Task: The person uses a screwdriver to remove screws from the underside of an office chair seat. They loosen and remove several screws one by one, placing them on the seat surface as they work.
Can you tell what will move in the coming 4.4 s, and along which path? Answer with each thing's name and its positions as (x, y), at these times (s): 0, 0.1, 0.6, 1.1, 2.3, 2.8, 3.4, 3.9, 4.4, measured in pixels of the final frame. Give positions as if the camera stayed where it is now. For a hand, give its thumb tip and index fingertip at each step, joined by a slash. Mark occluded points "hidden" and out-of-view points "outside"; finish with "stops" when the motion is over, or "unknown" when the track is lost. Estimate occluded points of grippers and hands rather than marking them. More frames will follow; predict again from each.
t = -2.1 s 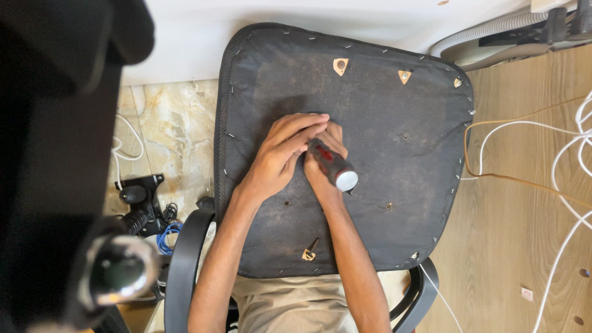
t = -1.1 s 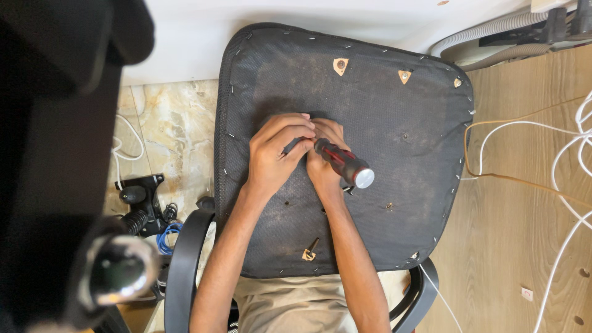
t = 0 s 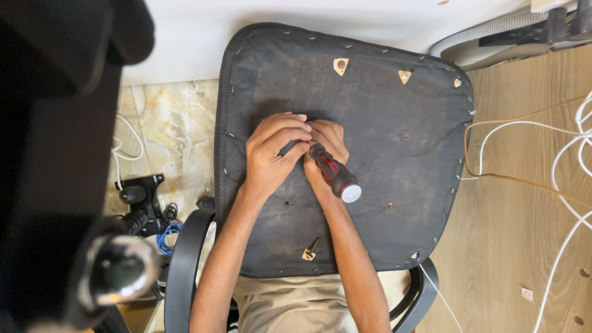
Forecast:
red and black screwdriver: (331, 170) (340, 164) (330, 161) (335, 159) (323, 160) (330, 168) (326, 166) (327, 166) (317, 155)
left hand: (310, 140)/(307, 133) (312, 144)/(312, 132) (310, 137)/(313, 131) (313, 138)/(310, 129) (307, 136)/(314, 130) (312, 139)/(311, 132) (308, 142)/(319, 136) (310, 140)/(307, 133) (300, 138)/(311, 130)

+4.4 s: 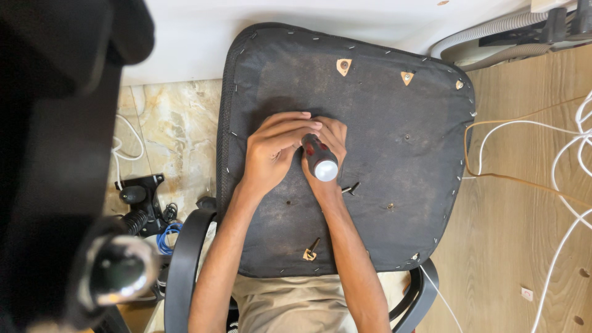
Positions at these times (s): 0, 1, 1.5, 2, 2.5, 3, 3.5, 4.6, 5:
red and black screwdriver: (317, 154) (310, 160) (324, 157) (334, 162) (336, 157) (365, 147) (396, 133) (468, 177) (477, 200)
black screw: hidden hidden hidden hidden hidden (301, 127) (289, 121) hidden hidden
left hand: (301, 138)/(312, 130) (302, 141)/(312, 135) (305, 133)/(314, 129) (305, 136)/(312, 132) (312, 142)/(306, 125) (300, 130)/(300, 113) (289, 123)/(287, 109) (366, 184)/(372, 176) (387, 202)/(395, 193)
right hand: (305, 134)/(303, 129) (298, 138)/(303, 127) (304, 135)/(304, 127) (306, 135)/(305, 129) (309, 135)/(302, 127) (314, 127)/(309, 126) (333, 130)/(330, 125) (398, 170)/(406, 168) (422, 184)/(425, 180)

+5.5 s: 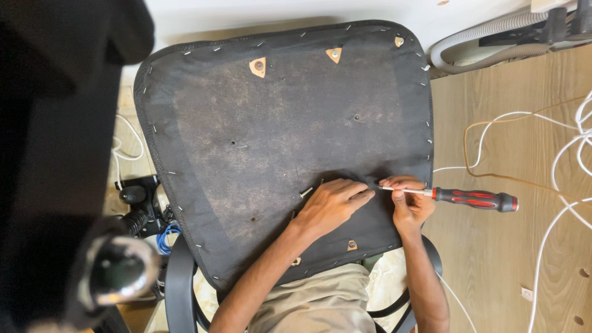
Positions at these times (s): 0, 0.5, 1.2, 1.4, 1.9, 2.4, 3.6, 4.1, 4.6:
red and black screwdriver: (451, 196) (454, 207) (446, 217) (442, 223) (432, 231) (419, 226) (396, 248) (404, 235) (422, 238)
right hand: (395, 189)/(397, 186) (395, 197)/(399, 193) (387, 205)/(392, 201) (383, 205)/(388, 201) (376, 200)/(381, 199) (367, 197)/(376, 199) (361, 208)/(377, 204) (370, 218)/(376, 201) (371, 212)/(385, 206)

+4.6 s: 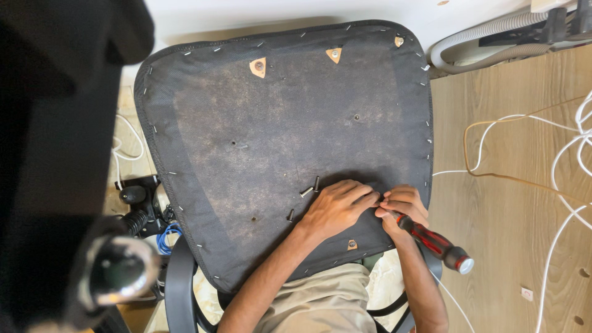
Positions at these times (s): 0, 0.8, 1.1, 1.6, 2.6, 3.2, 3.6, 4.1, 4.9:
red and black screwdriver: (425, 237) (425, 238) (425, 236) (410, 243) (424, 230) (419, 239) (416, 243) (422, 221) (405, 235)
right hand: (372, 211)/(387, 204) (377, 214)/(381, 200) (380, 201)/(382, 204) (365, 211)/(379, 204) (371, 205)/(380, 201) (372, 209)/(376, 204) (364, 215)/(378, 203) (376, 203)/(378, 199) (366, 206)/(374, 200)

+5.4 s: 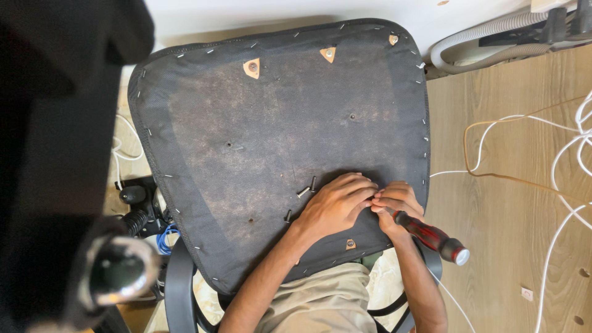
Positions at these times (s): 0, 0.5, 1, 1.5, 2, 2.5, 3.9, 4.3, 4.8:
red and black screwdriver: (424, 232) (408, 235) (417, 236) (413, 229) (401, 244) (419, 237) (414, 247) (398, 226) (410, 235)
left hand: (368, 205)/(374, 193) (358, 204)/(369, 199) (365, 205)/(367, 196) (358, 203)/(371, 195) (356, 204)/(366, 199) (364, 207)/(370, 194) (368, 207)/(372, 189) (357, 198)/(367, 189) (364, 203)/(366, 198)
right hand: (370, 205)/(377, 200) (365, 205)/(372, 200) (364, 207)/(379, 201) (367, 202)/(374, 201) (359, 210)/(375, 202) (367, 205)/(378, 202) (352, 208)/(369, 199) (365, 202)/(373, 200) (362, 205)/(379, 199)

